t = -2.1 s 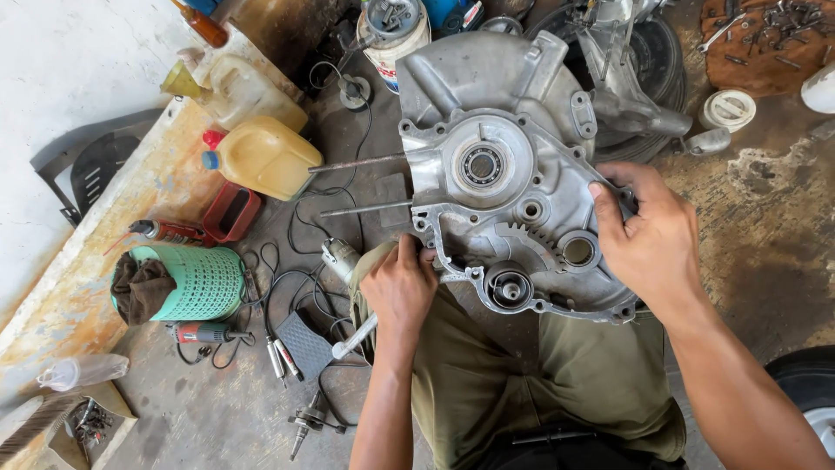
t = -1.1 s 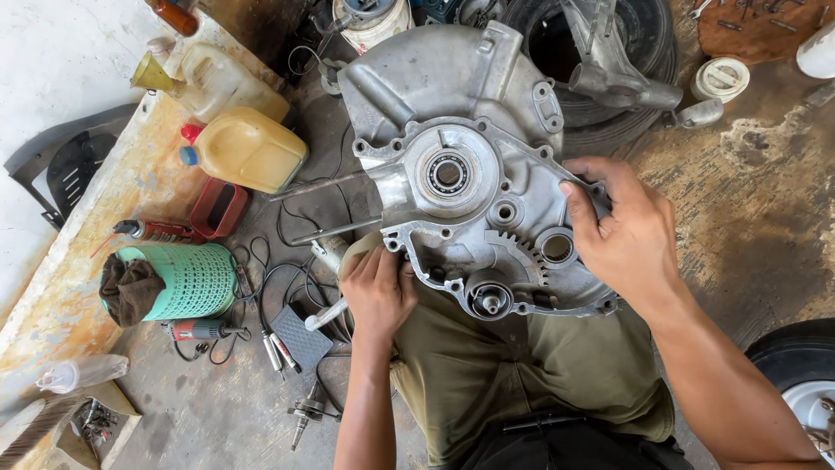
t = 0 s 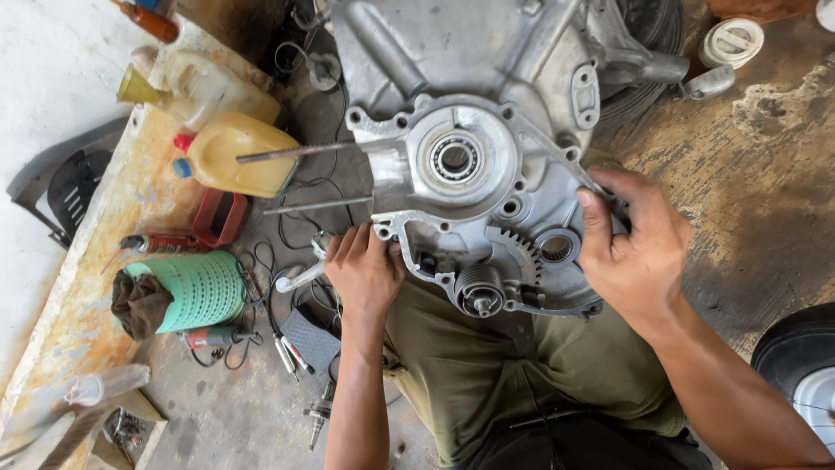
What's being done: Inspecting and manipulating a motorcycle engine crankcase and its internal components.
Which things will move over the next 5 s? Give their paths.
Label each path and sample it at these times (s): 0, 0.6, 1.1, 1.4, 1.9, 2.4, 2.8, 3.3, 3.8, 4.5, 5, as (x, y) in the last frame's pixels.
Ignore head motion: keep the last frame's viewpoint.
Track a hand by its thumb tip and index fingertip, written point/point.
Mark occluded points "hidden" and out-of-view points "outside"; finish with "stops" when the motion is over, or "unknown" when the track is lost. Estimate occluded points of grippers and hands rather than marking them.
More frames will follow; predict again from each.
silver engine crankcase half with kickstart lever: (475, 157) (467, 153) (446, 143) (443, 142) (447, 136) (445, 140) (446, 137) (448, 138) (445, 139) (439, 153) (433, 156)
left hand: (391, 243)/(385, 223) (401, 206)/(391, 190) (393, 197)/(375, 179) (394, 199)/(380, 189) (385, 212)/(381, 215) (382, 205)/(384, 201) (383, 203)/(381, 208) (390, 198)/(384, 205) (390, 198)/(382, 201) (390, 204)/(384, 216) (385, 197)/(379, 207)
right hand: (585, 190)/(605, 174) (572, 214)/(577, 204) (550, 201)/(552, 188) (539, 191)/(541, 180) (538, 180)/(543, 168) (544, 184)/(547, 169) (548, 172)/(548, 160) (545, 175)/(548, 163) (543, 176)/(543, 164) (544, 205)/(543, 190) (546, 226)/(548, 214)

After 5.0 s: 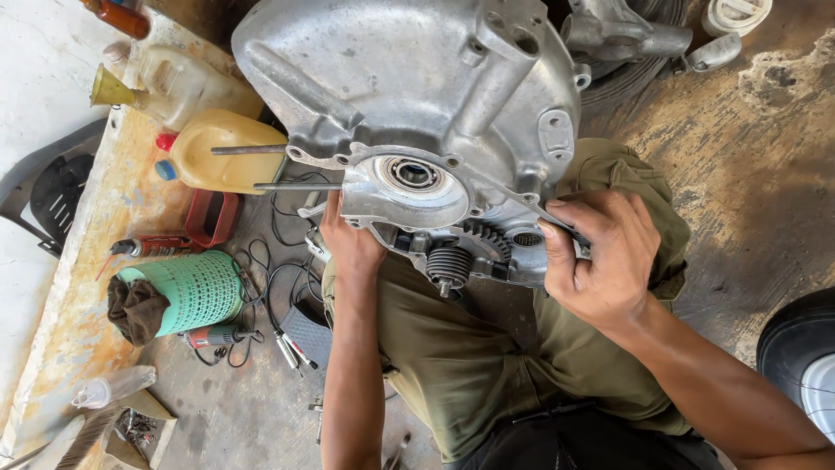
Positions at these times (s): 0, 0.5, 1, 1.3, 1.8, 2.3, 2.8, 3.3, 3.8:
silver engine crankcase half with kickstart lever: (425, 146) (425, 146) (426, 146) (427, 146) (432, 145) (432, 145) (437, 139) (440, 128) (440, 124)
right hand: (545, 217)/(547, 204) (546, 218)/(548, 205) (546, 218)/(548, 204) (548, 215)/(550, 202) (547, 206)/(548, 190) (542, 199)/(544, 185) (547, 185)/(549, 168) (551, 158)/(553, 143) (550, 145)/(549, 127)

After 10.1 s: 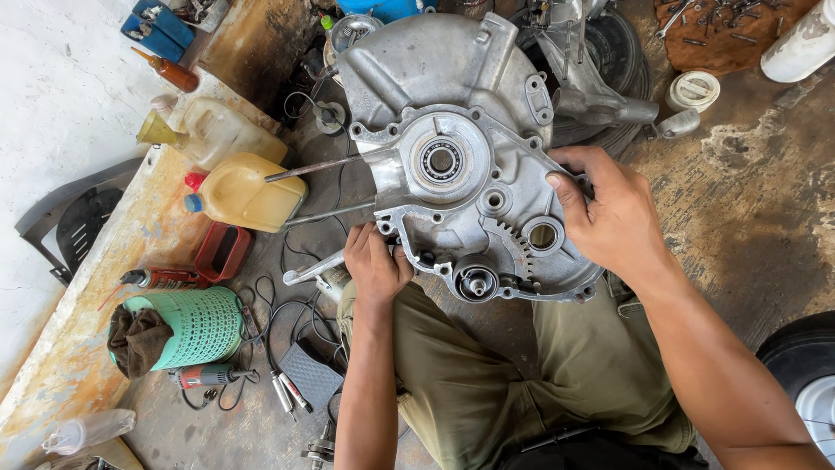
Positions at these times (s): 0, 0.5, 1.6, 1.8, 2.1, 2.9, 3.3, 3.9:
silver engine crankcase half with kickstart lever: (465, 162) (465, 162) (468, 161) (468, 158) (468, 159) (465, 160) (472, 164) (470, 191)
left hand: (402, 241)/(394, 239) (401, 238)/(395, 239) (407, 237)/(394, 222) (402, 237)/(393, 233) (403, 237)/(397, 243) (394, 242)/(386, 232) (422, 263)/(377, 218) (416, 271)/(375, 227)
right hand: (557, 175)/(554, 159) (558, 176)/(554, 160) (560, 184)/(569, 164) (561, 181)/(568, 162) (561, 175)/(562, 163) (561, 174)/(563, 168) (563, 169)/(564, 159) (562, 186)/(562, 176)

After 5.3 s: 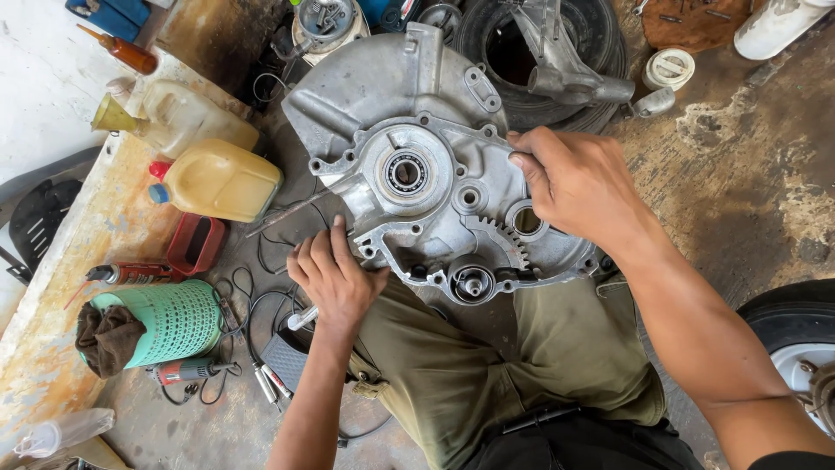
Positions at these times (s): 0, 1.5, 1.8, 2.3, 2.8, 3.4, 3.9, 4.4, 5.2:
silver engine crankcase half with kickstart lever: (434, 174) (435, 178) (435, 180) (403, 154) (441, 106) stops
left hand: (401, 257)/(340, 214) (412, 296)/(369, 247) (390, 276)/(378, 238) (373, 239)/(368, 205) (381, 194)/(368, 163) (377, 182)/(359, 163) (374, 189)/(364, 159) (369, 184)/(379, 176) (374, 182)/(381, 183)
right hand: (517, 152)/(519, 154) (534, 174)/(533, 158) (536, 177)/(550, 166) (541, 197)/(562, 191) (541, 140)/(551, 127) (539, 132)/(550, 118) (530, 129)/(539, 120) (521, 136)/(530, 128) (525, 143)/(541, 131)

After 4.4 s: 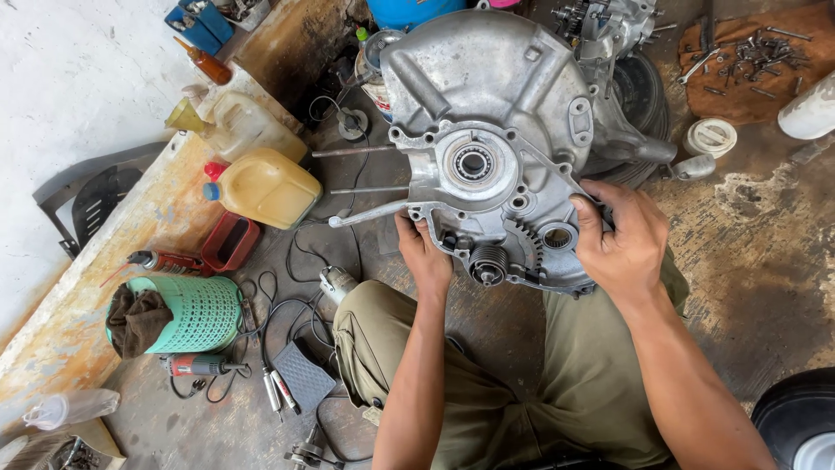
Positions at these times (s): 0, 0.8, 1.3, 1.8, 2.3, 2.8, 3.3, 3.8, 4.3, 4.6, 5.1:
silver engine crankcase half with kickstart lever: (493, 157) (494, 155) (496, 155) (494, 156) (491, 156) (491, 156) (491, 155) (489, 161) (495, 166) (496, 171) (483, 184)
left hand: (418, 214)/(426, 208) (422, 213)/(427, 215) (422, 214)/(428, 219) (423, 213)/(429, 217) (421, 213)/(429, 218) (421, 213)/(428, 219) (419, 214)/(427, 212) (416, 224)/(428, 211) (418, 222)/(418, 230) (416, 235)/(414, 233) (414, 252)/(420, 263)
right hand: (574, 192)/(584, 187) (578, 199)/(594, 191) (580, 201)/(597, 192) (576, 200)/(595, 194) (574, 199)/(592, 191) (574, 197)/(593, 188) (576, 196)/(596, 186) (573, 194)/(586, 184) (580, 178)/(589, 168) (582, 178)/(584, 166) (573, 179)/(562, 174)

